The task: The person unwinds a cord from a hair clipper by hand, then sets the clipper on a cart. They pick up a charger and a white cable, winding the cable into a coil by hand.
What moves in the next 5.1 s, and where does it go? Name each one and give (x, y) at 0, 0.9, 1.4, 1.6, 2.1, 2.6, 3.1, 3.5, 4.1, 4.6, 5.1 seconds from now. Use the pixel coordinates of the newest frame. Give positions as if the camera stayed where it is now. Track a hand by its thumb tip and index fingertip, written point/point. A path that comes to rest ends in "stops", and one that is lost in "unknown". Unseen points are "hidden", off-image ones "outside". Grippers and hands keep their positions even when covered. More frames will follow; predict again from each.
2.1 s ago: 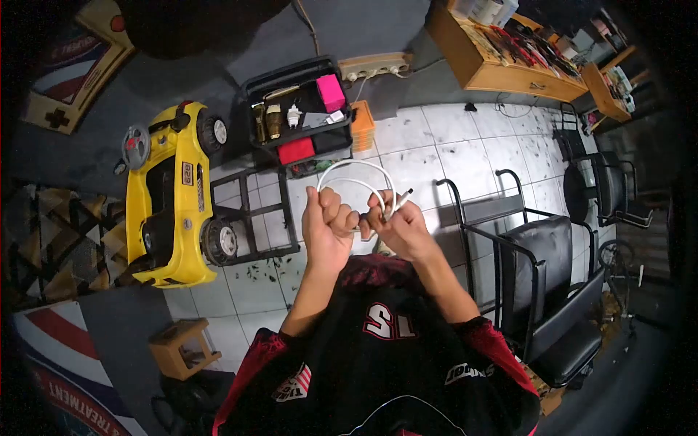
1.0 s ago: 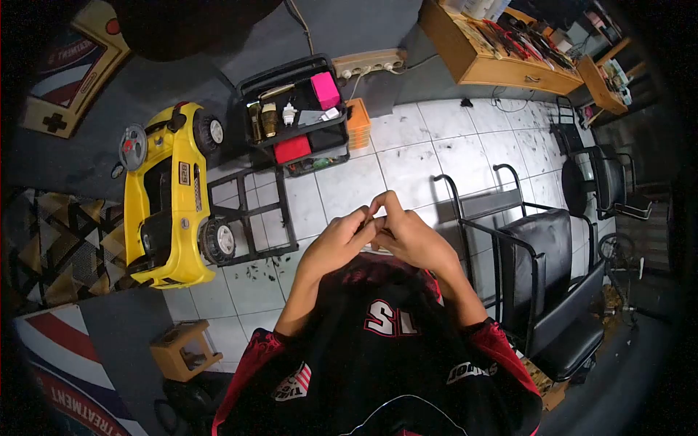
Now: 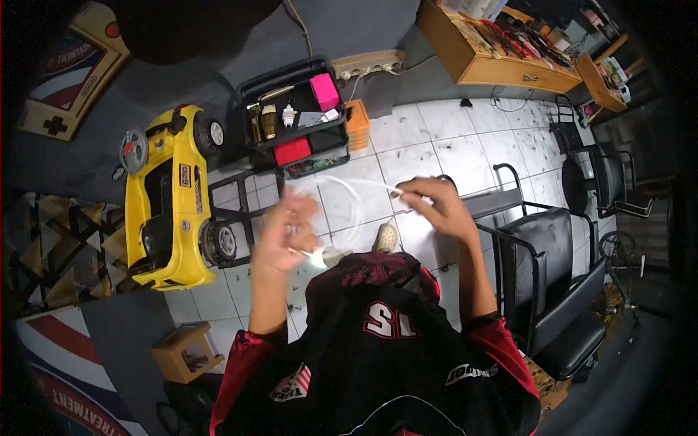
white cable: (332, 211) (342, 207) (348, 222) (355, 229) (355, 240) (357, 230) (365, 231) (365, 250) (281, 191) (360, 199) (363, 248)
left hand: (289, 192)/(295, 214) (326, 196)/(337, 212) (307, 199)/(317, 220) (318, 209)/(331, 232) (331, 234)/(347, 253) (313, 209)/(337, 225) (332, 205)/(345, 226) (356, 243)/(364, 261) (241, 187)/(262, 190) (360, 215)/(358, 213) (335, 220)/(354, 241)
right hand: (404, 200)/(397, 192) (393, 203)/(394, 202) (361, 220)/(362, 194) (366, 210)/(353, 187) (389, 194)/(391, 219) (394, 195)/(370, 206) (403, 198)/(372, 211) (388, 208)/(392, 214) (375, 245)/(370, 236) (373, 248)/(374, 236) (398, 207)/(369, 228)

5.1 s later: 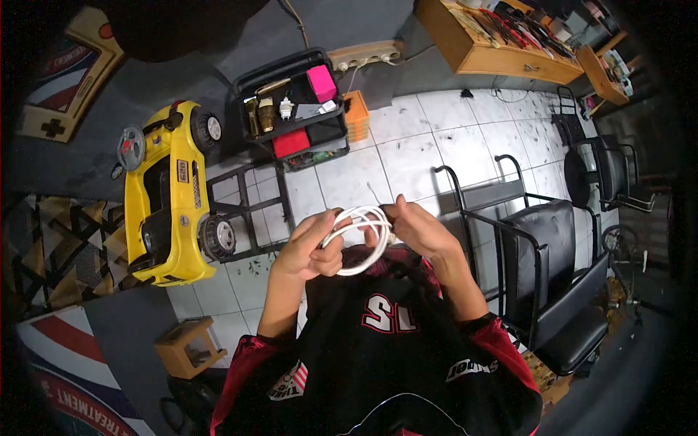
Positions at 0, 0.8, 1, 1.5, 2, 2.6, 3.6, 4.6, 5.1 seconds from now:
white cable: (357, 240) (357, 268) (363, 268) (360, 253) (332, 246) (344, 226) (302, 195) (348, 232) (344, 220)
left hand: (327, 212)/(347, 233) (340, 247)/(350, 275) (348, 250)/(361, 276) (334, 227)/(349, 252) (302, 218)/(301, 244) (298, 201)/(294, 227) (259, 191)/(290, 221) (301, 203)/(343, 219) (308, 190)/(327, 208)
right hand: (392, 198)/(364, 219) (373, 233)/(370, 250) (379, 227)/(376, 240) (378, 230)/(375, 227) (411, 198)/(407, 192) (424, 181)/(411, 183) (398, 229)/(393, 225) (377, 185)/(371, 212) (364, 208)/(365, 206)

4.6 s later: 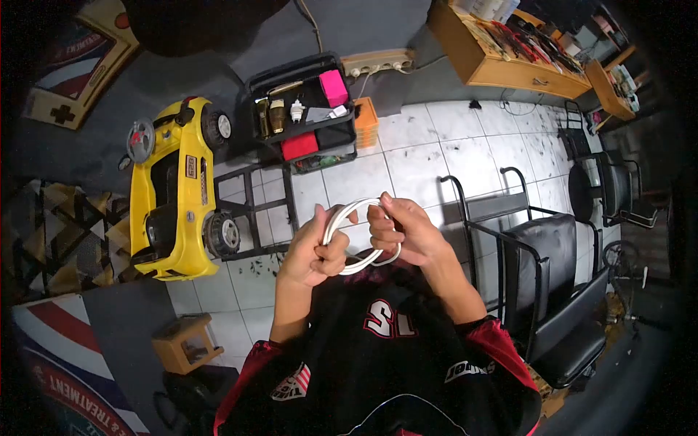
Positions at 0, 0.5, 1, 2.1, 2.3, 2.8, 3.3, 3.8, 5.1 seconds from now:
white cable: (358, 235) (354, 224) (314, 212) (351, 221) (361, 226) (346, 226) (362, 217) (281, 180) (359, 226)
left hand: (313, 205)/(353, 223) (321, 193)/(338, 212) (265, 190)/(284, 201) (305, 192)/(329, 200) (318, 194)/(341, 203) (303, 193)/(326, 200) (329, 192)/(348, 200) (242, 186)/(260, 178) (332, 199)/(330, 218)
right hand: (388, 192)/(381, 217) (375, 213)/(375, 211) (415, 204)/(415, 195) (412, 183)/(403, 173) (402, 182)/(394, 174) (408, 180)/(399, 175) (378, 201)/(358, 203) (381, 246)/(357, 221) (380, 204)/(372, 210)

